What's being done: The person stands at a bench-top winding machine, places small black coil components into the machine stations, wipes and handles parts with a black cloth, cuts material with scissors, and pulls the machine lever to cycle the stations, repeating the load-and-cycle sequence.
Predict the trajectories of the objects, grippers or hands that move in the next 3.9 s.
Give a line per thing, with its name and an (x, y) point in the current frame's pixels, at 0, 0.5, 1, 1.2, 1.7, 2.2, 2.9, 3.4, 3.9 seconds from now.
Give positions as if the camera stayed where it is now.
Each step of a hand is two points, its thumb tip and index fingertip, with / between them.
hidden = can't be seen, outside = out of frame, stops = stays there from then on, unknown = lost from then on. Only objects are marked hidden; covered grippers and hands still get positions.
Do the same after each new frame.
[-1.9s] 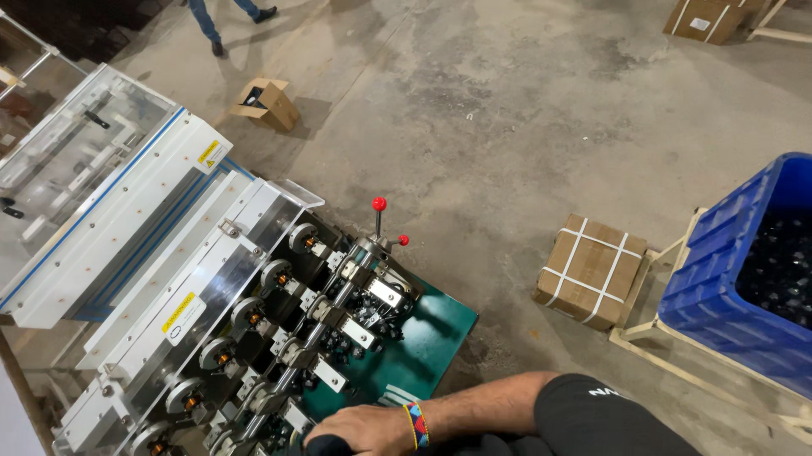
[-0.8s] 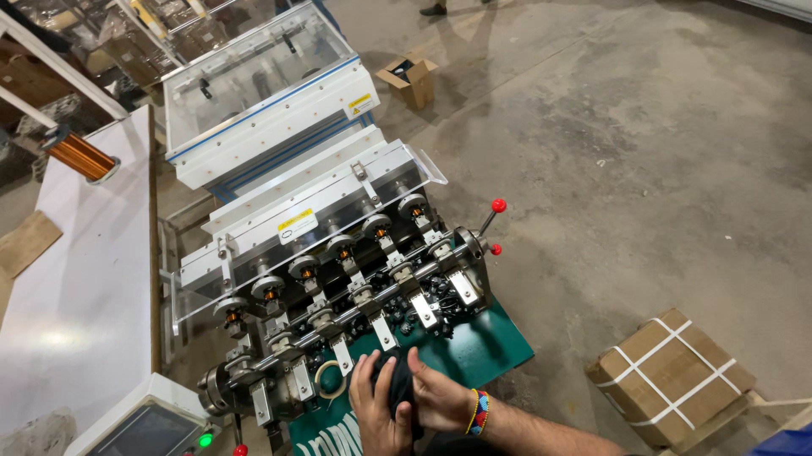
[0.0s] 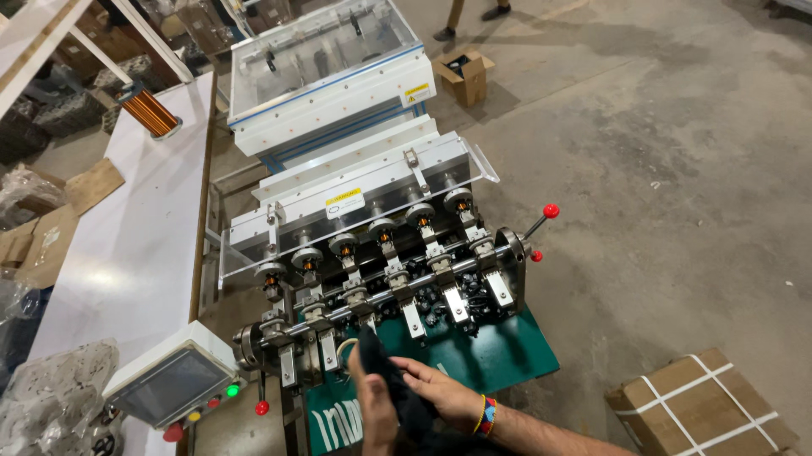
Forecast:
black cloth: (396, 386) (419, 392) (421, 408) (435, 367) (528, 355) (475, 387) (468, 387) (431, 412) outside
left hand: (367, 368)/(368, 343) (407, 370)/(418, 370) (401, 377)/(410, 370) (428, 393)/(428, 368) (391, 440)/(398, 431) outside outside (422, 401)/(415, 374) outside
right hand: (406, 376)/(387, 366) (410, 384)/(398, 381) (421, 398)/(406, 387) (434, 379)/(428, 362) (507, 358)/(524, 338) (449, 384)/(446, 364) (468, 398)/(458, 382) (441, 407)/(425, 395) unknown

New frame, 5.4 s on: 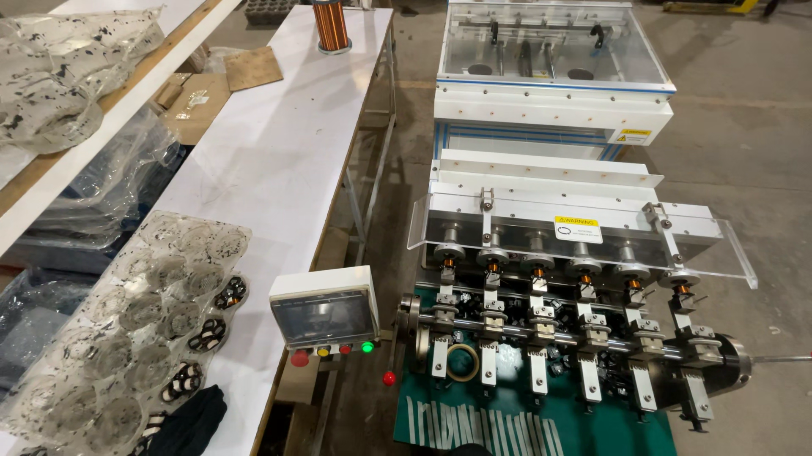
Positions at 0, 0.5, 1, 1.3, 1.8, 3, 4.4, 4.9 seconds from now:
steel shaft with six coil holder arms: (563, 339) (563, 339) (563, 339) (563, 339) (563, 339) (563, 339) hidden (537, 354)

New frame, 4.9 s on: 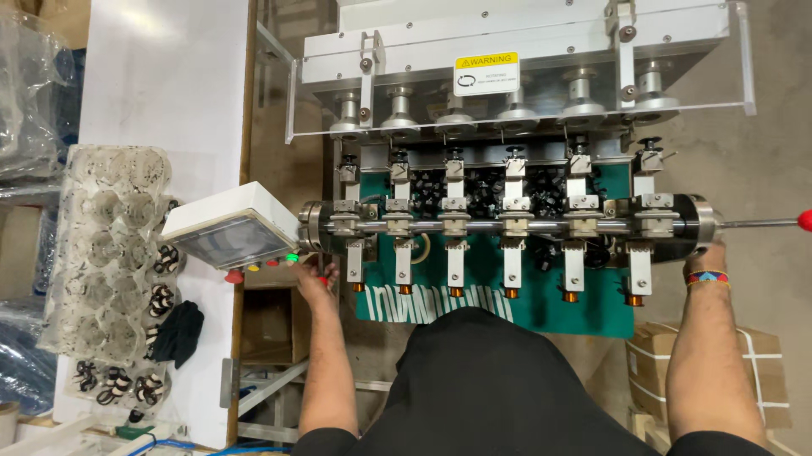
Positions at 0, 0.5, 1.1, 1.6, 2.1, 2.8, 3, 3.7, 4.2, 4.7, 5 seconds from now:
roll of masking tape: (416, 247) (416, 247) (416, 247) (410, 246) (446, 262) (493, 307) (516, 317) (566, 344) (568, 355) (549, 366) (554, 351)
left hand: (278, 252)/(306, 248) (441, 333)/(436, 346) (430, 354)/(436, 347) (401, 346)/(404, 349) (387, 315)/(383, 307) (492, 318)/(484, 294) (515, 328)/(505, 307) (578, 320)/(570, 311) (574, 307)/(569, 300) (562, 370)/(553, 348) (568, 332)/(560, 319)
right hand: (696, 206)/(716, 193) (576, 276)/(582, 260) (564, 240)/(565, 224) (428, 269)/(415, 255) (434, 280)/(435, 269) (494, 323)/(501, 311) (511, 331)/(516, 318) (575, 349)/(559, 364) (570, 333)/(556, 346) (542, 365)/(545, 356) (560, 348)/(547, 355)

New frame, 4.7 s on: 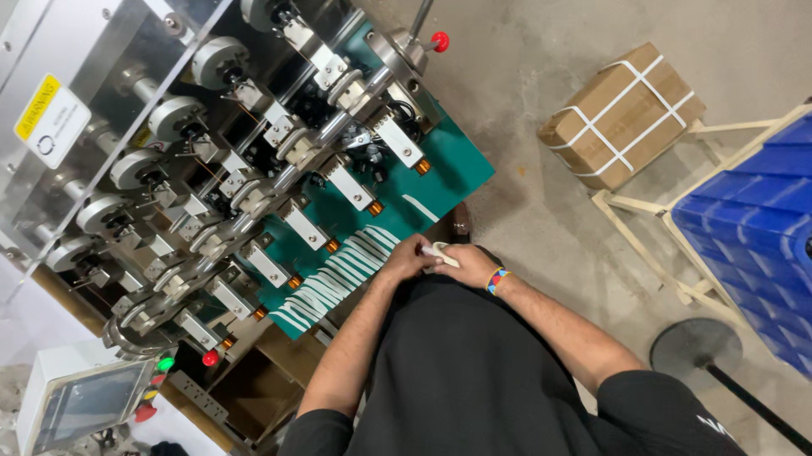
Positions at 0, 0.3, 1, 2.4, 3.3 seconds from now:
roll of masking tape: (443, 255) (437, 240) (429, 265) (437, 249) (420, 250)
left hand: (448, 253)/(433, 238) (431, 217)/(414, 214) (437, 261)/(422, 251) (406, 211)/(390, 213) (395, 221)/(381, 220)
right hand: (430, 262)/(434, 249) (433, 237)/(434, 247) (412, 274)/(416, 261) (419, 236)/(425, 251) (415, 245)/(418, 259)

